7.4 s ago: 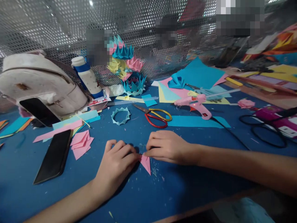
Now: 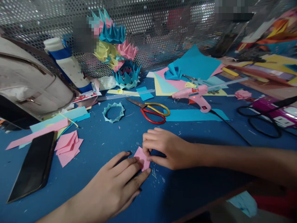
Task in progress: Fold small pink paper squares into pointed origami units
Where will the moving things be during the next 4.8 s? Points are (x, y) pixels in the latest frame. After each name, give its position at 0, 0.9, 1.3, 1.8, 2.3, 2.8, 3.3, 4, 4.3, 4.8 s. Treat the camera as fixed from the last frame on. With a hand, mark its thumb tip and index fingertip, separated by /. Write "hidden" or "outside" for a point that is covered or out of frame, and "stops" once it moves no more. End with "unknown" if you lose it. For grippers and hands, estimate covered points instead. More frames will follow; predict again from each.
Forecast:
pink folded paper unit: (142, 159) (143, 160) (142, 158) (143, 158) (143, 162) (141, 162) (142, 160) (144, 165) (143, 164) (141, 163)
left hand: (142, 187)/(151, 171) (141, 201)/(149, 178) (147, 202)/(150, 170) (146, 204)/(150, 171) (138, 202)/(148, 181) (138, 194)/(149, 174) (139, 196)/(148, 176) (143, 171)/(146, 165) (140, 166)/(142, 164) (138, 156)/(139, 152)
right hand: (147, 157)/(150, 158) (146, 157)/(150, 158) (147, 157)/(149, 157) (162, 157)/(152, 163) (152, 160)/(151, 159) (144, 165)/(142, 160) (151, 165)/(149, 160) (146, 158)/(145, 154) (146, 159)/(145, 155) (147, 158)/(147, 156)

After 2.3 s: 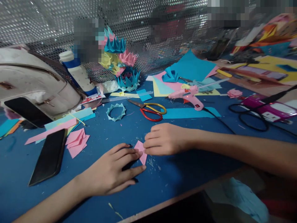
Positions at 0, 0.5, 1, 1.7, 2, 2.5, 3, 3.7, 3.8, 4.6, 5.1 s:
left hand: (136, 183)/(146, 168) (137, 178)/(147, 162) (138, 179)/(146, 164) (141, 158)/(144, 154) (139, 156)/(141, 153) (138, 148)/(138, 145) (139, 149)/(146, 147) (136, 160)/(142, 155) (136, 160)/(143, 155) (138, 163)/(145, 157) (147, 166)/(144, 161)
right hand: (149, 151)/(149, 151) (142, 155)/(141, 152) (148, 153)/(147, 151) (144, 149)/(144, 147) (144, 150)/(143, 147) (145, 149)/(145, 148) (145, 148)/(146, 147) (144, 147)/(144, 147) (144, 148)/(144, 148) (143, 148)/(144, 149) (147, 150)/(147, 150)

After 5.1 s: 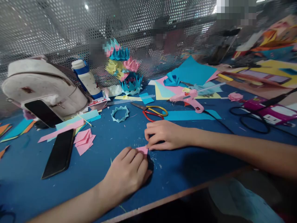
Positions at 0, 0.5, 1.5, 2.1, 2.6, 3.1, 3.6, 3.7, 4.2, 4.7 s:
pink folded paper unit: (143, 151) (149, 149) (149, 152) stops
left hand: (149, 164)/(146, 160) (143, 150)/(141, 154) (145, 169)/(148, 156) (147, 172)/(147, 157) (147, 176)/(148, 157) (145, 175)/(148, 157) (145, 174)/(148, 156) (145, 174)/(148, 155) (144, 174)/(147, 154) (150, 182)/(150, 154)
right hand: (149, 149)/(149, 149) (147, 135)/(147, 139) (148, 146)/(149, 148) (151, 144)/(154, 148) (150, 146)/(156, 148) (154, 145)/(157, 148) (148, 148)/(151, 148) (147, 148)/(150, 148) (146, 150)/(152, 151) (159, 155)/(166, 155)

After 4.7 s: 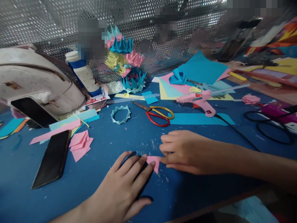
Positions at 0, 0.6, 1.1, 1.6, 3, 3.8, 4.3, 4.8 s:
pink folded paper unit: (154, 163) (158, 169) (159, 175) (162, 155) (161, 159) (150, 147) (152, 147) (134, 138)
left hand: (155, 201)/(155, 165) (156, 158)/(149, 155) (153, 158)/(150, 150) (155, 146)/(152, 143) (153, 145)/(152, 145) (141, 137)/(141, 139) (143, 137)/(142, 140) (131, 131)/(130, 126)
right hand: (166, 166)/(173, 166) (156, 158)/(161, 158) (156, 162)/(159, 160) (156, 145)/(160, 148) (152, 149)/(159, 159) (179, 150)/(173, 145) (210, 157)/(193, 148) (211, 154)/(190, 145)

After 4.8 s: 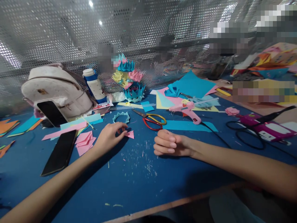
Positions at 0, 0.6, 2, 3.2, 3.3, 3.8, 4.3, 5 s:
pink paper square: (84, 138) (84, 138) (85, 137) (90, 132) (91, 131) (92, 131) (114, 125) (141, 149)
left hand: (129, 132)/(128, 128) (89, 127)/(88, 126) (86, 135)/(87, 131) unknown
right hand: (177, 139)/(173, 141) (155, 133)/(163, 131) (151, 136)/(153, 135) (150, 141)/(150, 141) (150, 140)/(150, 141) (149, 143)/(149, 144) (140, 160)/(127, 148) (145, 143)/(146, 145)

